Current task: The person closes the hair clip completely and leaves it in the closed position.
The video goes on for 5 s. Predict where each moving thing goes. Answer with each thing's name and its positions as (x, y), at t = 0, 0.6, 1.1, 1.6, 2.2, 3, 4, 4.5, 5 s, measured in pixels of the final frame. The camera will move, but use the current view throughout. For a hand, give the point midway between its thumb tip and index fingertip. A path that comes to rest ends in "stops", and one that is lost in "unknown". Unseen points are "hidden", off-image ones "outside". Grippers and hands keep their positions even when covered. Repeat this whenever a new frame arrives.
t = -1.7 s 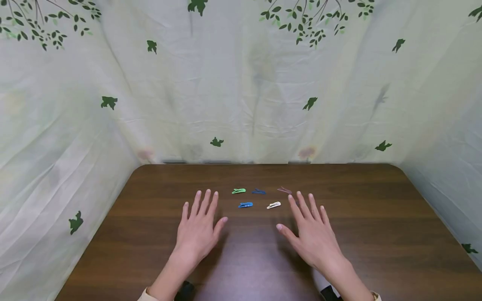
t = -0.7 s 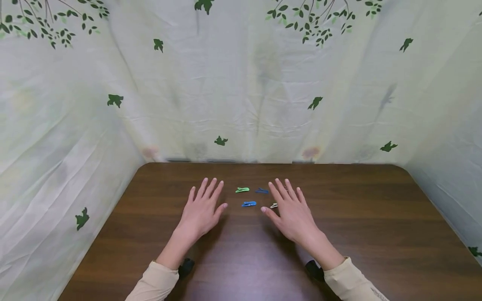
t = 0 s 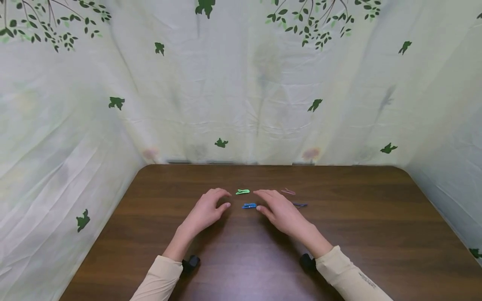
left hand: (223, 200) (226, 202) (229, 203) (229, 206) (230, 206) (231, 207) (230, 206) (232, 203) (236, 204)

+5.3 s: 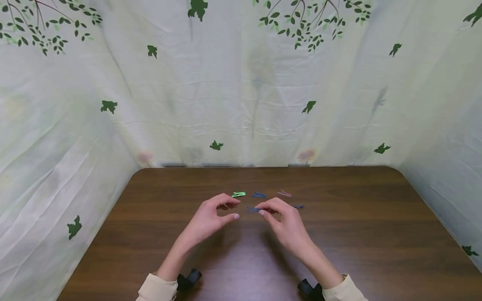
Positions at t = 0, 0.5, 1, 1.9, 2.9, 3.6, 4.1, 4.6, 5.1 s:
bright blue hair clip: (255, 210) (259, 216) (260, 219) (258, 227) (257, 231) (257, 228) (258, 226) (259, 225) (256, 229)
left hand: (233, 210) (236, 216) (238, 219) (246, 229) (247, 234) (246, 232) (248, 230) (247, 229) (243, 230)
right hand: (251, 210) (256, 215) (258, 219) (255, 227) (253, 230) (254, 229) (256, 227) (255, 225) (252, 232)

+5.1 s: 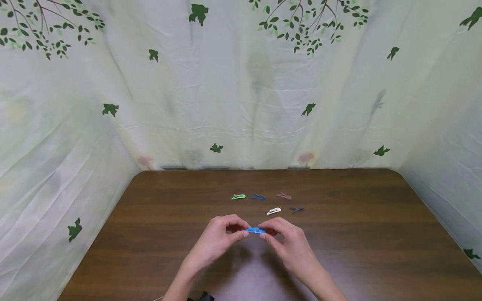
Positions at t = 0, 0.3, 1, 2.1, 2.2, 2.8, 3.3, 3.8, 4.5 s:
bright blue hair clip: (256, 230) (253, 231) (245, 226) stops
left hand: (243, 232) (240, 231) (233, 227) (229, 225) (229, 226) (227, 224) (220, 208) (219, 199) (221, 198)
right hand: (252, 233) (250, 234) (242, 229) (238, 225) (238, 226) (238, 224) (239, 202) (238, 193) (234, 196)

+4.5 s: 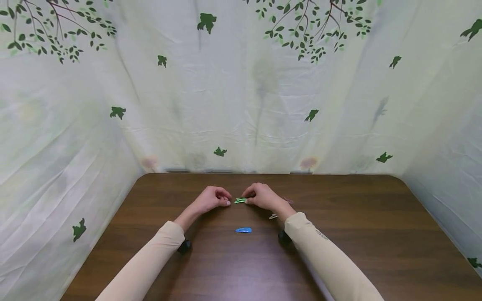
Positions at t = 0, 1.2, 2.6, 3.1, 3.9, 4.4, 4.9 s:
green hair clip: (241, 201) (242, 198) (256, 213) (262, 224) (264, 235) stops
left hand: (224, 201) (225, 201) (236, 218) (243, 228) (252, 238) (249, 239) (250, 241)
right hand: (237, 199) (239, 198) (254, 213) (261, 225) (262, 234) (260, 237) (259, 240)

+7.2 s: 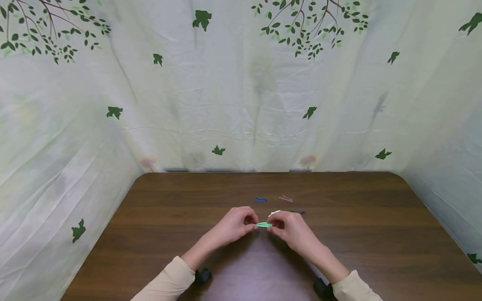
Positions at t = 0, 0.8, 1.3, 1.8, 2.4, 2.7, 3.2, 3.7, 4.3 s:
left hand: (251, 226) (250, 230) (251, 231) (248, 224) (242, 204) (241, 201) (245, 200) stops
right hand: (260, 227) (260, 231) (261, 231) (260, 226) (261, 207) (260, 202) stops

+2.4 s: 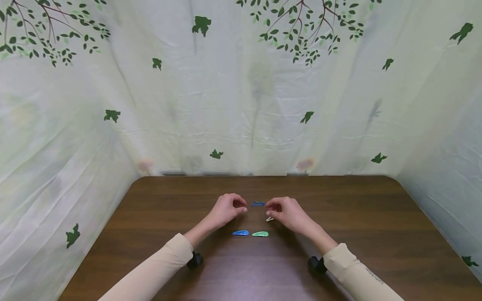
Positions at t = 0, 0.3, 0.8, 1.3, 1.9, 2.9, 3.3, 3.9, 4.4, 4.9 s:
dark blue hair clip: (258, 204) (258, 204) (258, 204) (258, 204) (259, 204) (262, 202) (265, 205) (268, 209) (269, 222) (269, 228)
left hand: (240, 207) (239, 205) (243, 204) (244, 205) (243, 206) (245, 205) (247, 205) (246, 214) (250, 230) (248, 233)
right hand: (259, 210) (258, 206) (255, 204) (254, 205) (256, 203) (260, 202) (263, 204) (265, 209) (266, 222) (267, 227)

